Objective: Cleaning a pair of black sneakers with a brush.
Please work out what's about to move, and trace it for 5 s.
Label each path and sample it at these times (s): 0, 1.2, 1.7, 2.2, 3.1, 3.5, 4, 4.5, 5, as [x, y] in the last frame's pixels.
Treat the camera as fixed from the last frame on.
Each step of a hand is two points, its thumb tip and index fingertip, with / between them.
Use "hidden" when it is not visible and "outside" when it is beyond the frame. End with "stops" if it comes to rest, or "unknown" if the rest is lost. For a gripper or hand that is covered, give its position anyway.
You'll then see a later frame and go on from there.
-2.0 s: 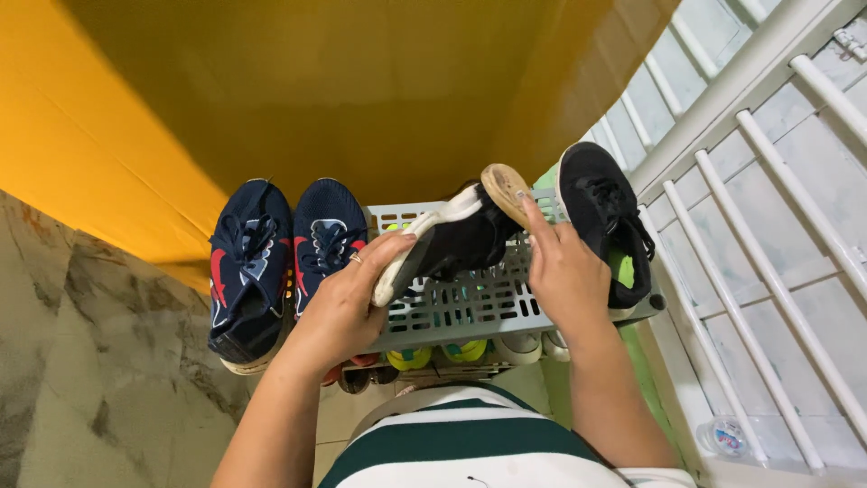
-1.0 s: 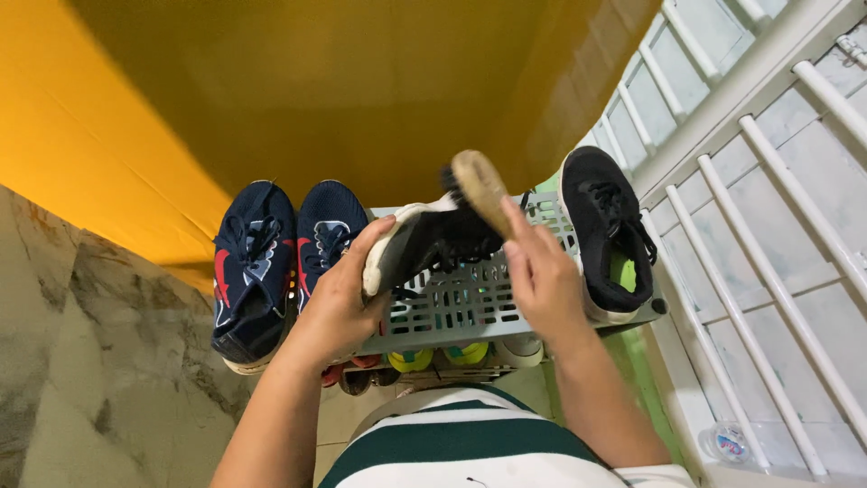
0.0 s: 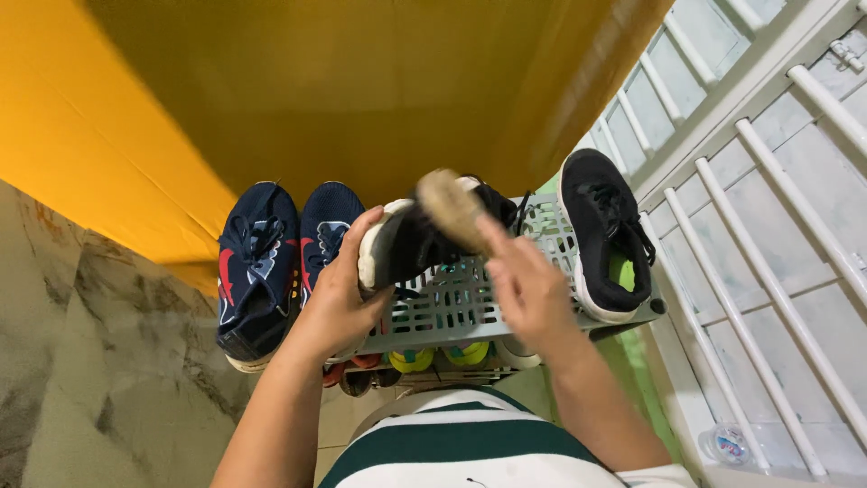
black sneaker with white sole: [431, 236] [424, 213] [408, 217] [416, 212] [425, 214] [430, 229] [431, 238] [439, 241] [442, 239]
wooden shoe brush: [458, 214] [380, 259] [466, 216] [391, 268] [389, 281] [411, 214] [457, 210] [430, 225] [504, 198]
left hand: [390, 291]/[378, 211] [392, 282]/[373, 228] [394, 275]/[337, 201] [381, 275]/[336, 203] [395, 292]/[347, 199] [388, 287]/[359, 207] [398, 283]/[376, 211] [384, 287]/[379, 224] [383, 290]/[382, 230]
right hand: [504, 258]/[494, 211] [434, 296]/[408, 259] [496, 255]/[482, 219] [437, 301]/[414, 260] [448, 308]/[417, 277] [450, 259]/[431, 217] [501, 251]/[488, 207] [470, 271]/[453, 225] [538, 241]/[525, 199]

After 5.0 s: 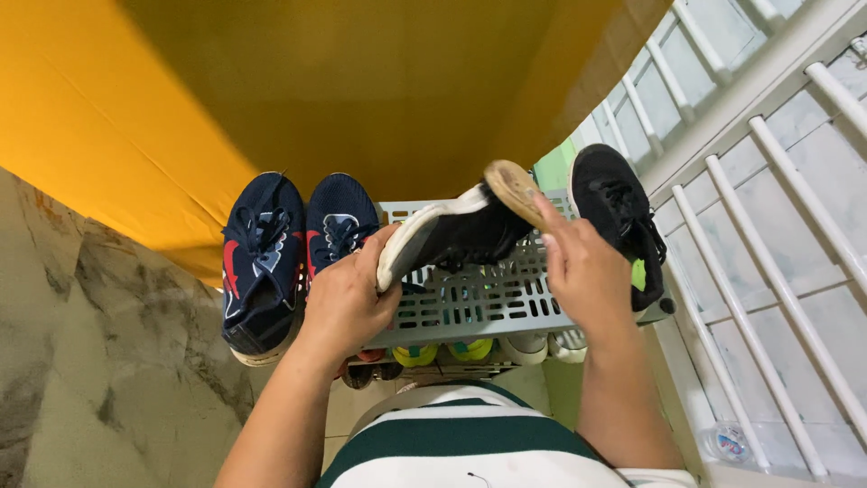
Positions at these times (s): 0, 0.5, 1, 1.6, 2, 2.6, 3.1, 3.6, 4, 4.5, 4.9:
black sneaker with white sole: [455, 236] [451, 236] [434, 229] [427, 217] [423, 218] [415, 208] [406, 202] [413, 225] [416, 226] [422, 240] [429, 244]
wooden shoe brush: [518, 195] [467, 202] [457, 206] [473, 187] [445, 210] [435, 215] [425, 242] [436, 230] [518, 192] [433, 231] [504, 216]
left hand: [394, 286]/[395, 225] [395, 282]/[394, 218] [397, 272]/[362, 193] [391, 259]/[355, 194] [398, 261]/[358, 196] [395, 267]/[354, 196] [366, 245]/[338, 203] [357, 241]/[343, 210] [357, 242]/[342, 203] [364, 263]/[343, 199] [377, 272]/[355, 201]
right hand: [551, 239]/[540, 197] [500, 245]/[486, 203] [498, 263]/[485, 216] [499, 234]/[491, 193] [488, 257]/[480, 212] [469, 256]/[458, 218] [477, 280]/[462, 238] [477, 274]/[462, 233] [541, 239]/[536, 196] [473, 273]/[455, 232] [536, 263]/[528, 220]

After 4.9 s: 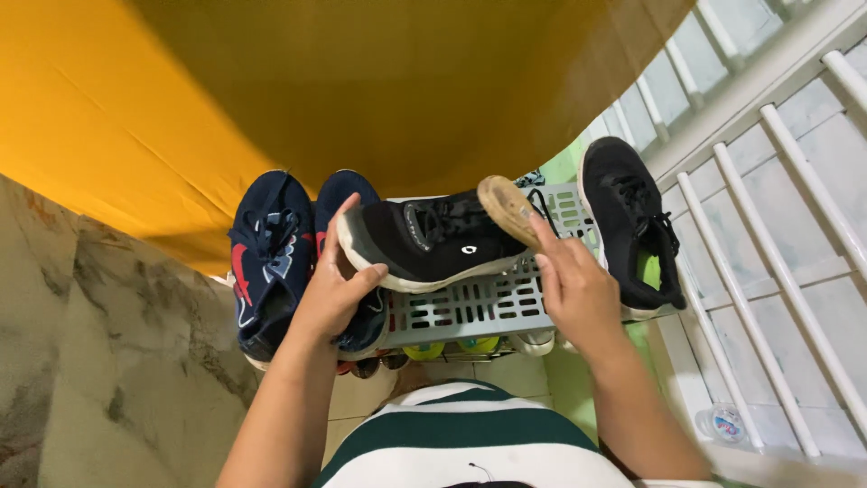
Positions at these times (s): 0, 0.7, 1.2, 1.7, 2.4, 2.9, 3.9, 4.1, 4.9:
black sneaker with white sole: [433, 240] [445, 241] [454, 236] [433, 244] [434, 233] [426, 223] [401, 244] [398, 242] [387, 239]
wooden shoe brush: [509, 211] [408, 198] [403, 239] [429, 169] [550, 211] [458, 251] [452, 238] [498, 218] [463, 220]
left hand: [381, 270]/[356, 198] [402, 282]/[369, 200] [407, 281]/[370, 199] [396, 279]/[366, 199] [377, 257]/[358, 213] [362, 245]/[348, 220] [363, 279]/[325, 201] [348, 276]/[315, 196] [323, 267]/[299, 188]
right hand: [542, 258]/[534, 215] [447, 244]/[428, 198] [459, 282]/[433, 234] [473, 218]/[452, 169] [566, 258]/[566, 221] [488, 297]/[477, 261] [486, 284]/[476, 248] [522, 267]/[516, 229] [494, 267]/[484, 229]

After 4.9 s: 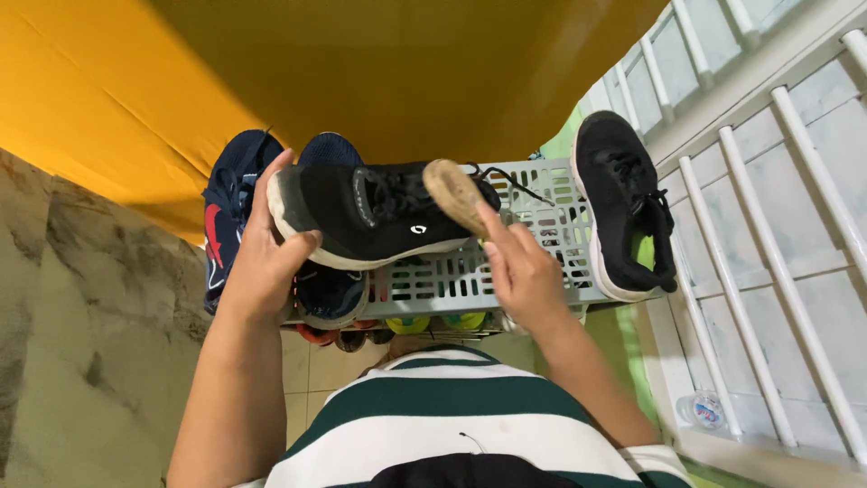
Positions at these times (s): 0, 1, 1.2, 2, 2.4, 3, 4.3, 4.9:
black sneaker with white sole: [379, 213] [368, 209] [367, 210] [396, 177] [468, 211] [439, 195] [411, 224] [406, 227]
wooden shoe brush: [458, 198] [472, 200] [499, 190] [511, 179] [513, 187] [408, 248] [480, 180] [437, 188]
left hand: [313, 238]/[291, 156] [386, 249]/[388, 182] [381, 252]/[385, 182] [446, 250]/[462, 225] [451, 283]/[426, 243] [394, 254]/[377, 227] [375, 257]/[352, 234] [371, 264]/[349, 243]
right hand: [487, 247]/[479, 208] [496, 246]/[491, 207] [516, 236]/[516, 196] [528, 231]/[533, 189] [530, 242]/[541, 198] [452, 286]/[432, 251] [501, 225]/[498, 182] [467, 235]/[462, 192]

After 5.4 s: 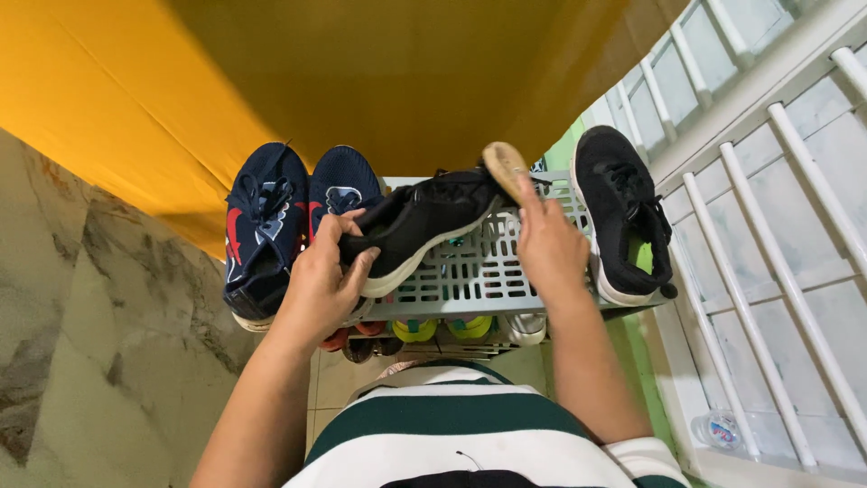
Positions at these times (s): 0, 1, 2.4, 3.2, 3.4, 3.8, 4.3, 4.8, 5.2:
black sneaker with white sole: [417, 226] [407, 224] [409, 211] [407, 213] [412, 213] [411, 211] [422, 198] [397, 210] [406, 234]
wooden shoe brush: [509, 175] [479, 173] [466, 188] [443, 200] [448, 199] [450, 198] [411, 223] [501, 179] [432, 217]
left hand: [374, 252]/[351, 233] [369, 244]/[344, 225] [365, 218]/[348, 212] [361, 212]/[350, 189] [368, 214]/[358, 184] [405, 246]/[354, 184] [369, 237]/[336, 196] [348, 262]/[310, 204] [361, 307]/[379, 276]
right hand: [521, 218]/[519, 177] [509, 221]/[509, 177] [490, 237]/[486, 199] [469, 246]/[469, 206] [470, 245]/[472, 205] [473, 248]/[473, 206] [456, 266]/[437, 228] [522, 227]/[522, 184] [473, 262]/[458, 217]

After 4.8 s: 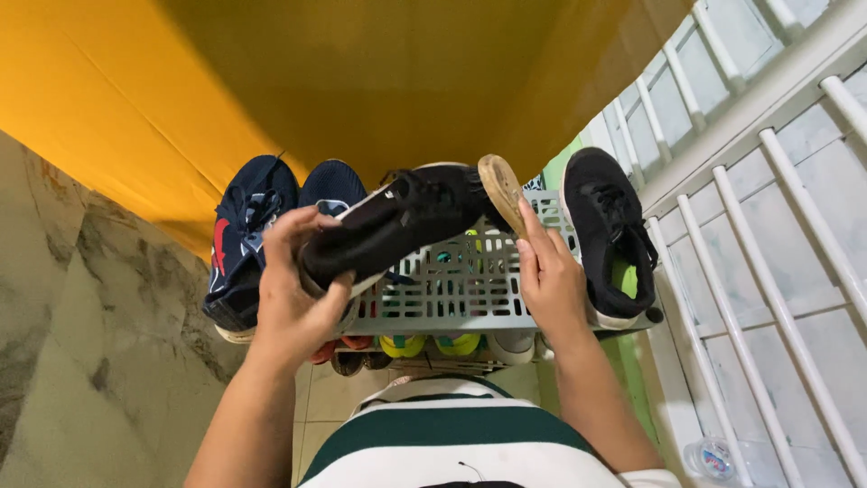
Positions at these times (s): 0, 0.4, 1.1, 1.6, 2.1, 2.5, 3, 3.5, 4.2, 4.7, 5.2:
black sneaker with white sole: [398, 224] [407, 247] [396, 247] [385, 248] [395, 231] [380, 243] [380, 243] [386, 235] [372, 212] [389, 202] [447, 192]
wooden shoe brush: [503, 194] [433, 231] [443, 195] [453, 211] [373, 267] [411, 229] [449, 218] [412, 224] [502, 167] [486, 162] [389, 267]
left hand: [348, 274]/[312, 216] [359, 319]/[379, 289] [350, 318]/[361, 278] [353, 305]/[334, 250] [375, 295]/[335, 220] [368, 276]/[331, 216] [372, 289]/[332, 219] [348, 268]/[339, 235] [292, 243]/[289, 220] [313, 232]/[323, 217] [345, 250]/[386, 240]
right hand: [522, 242]/[523, 199] [473, 276]/[459, 232] [489, 243]/[479, 200] [479, 251]/[469, 209] [454, 295]/[418, 260] [457, 276]/[437, 239] [481, 256]/[469, 216] [455, 275]/[440, 231] [526, 225]/[528, 180] [515, 218]/[507, 172] [456, 290]/[417, 264]

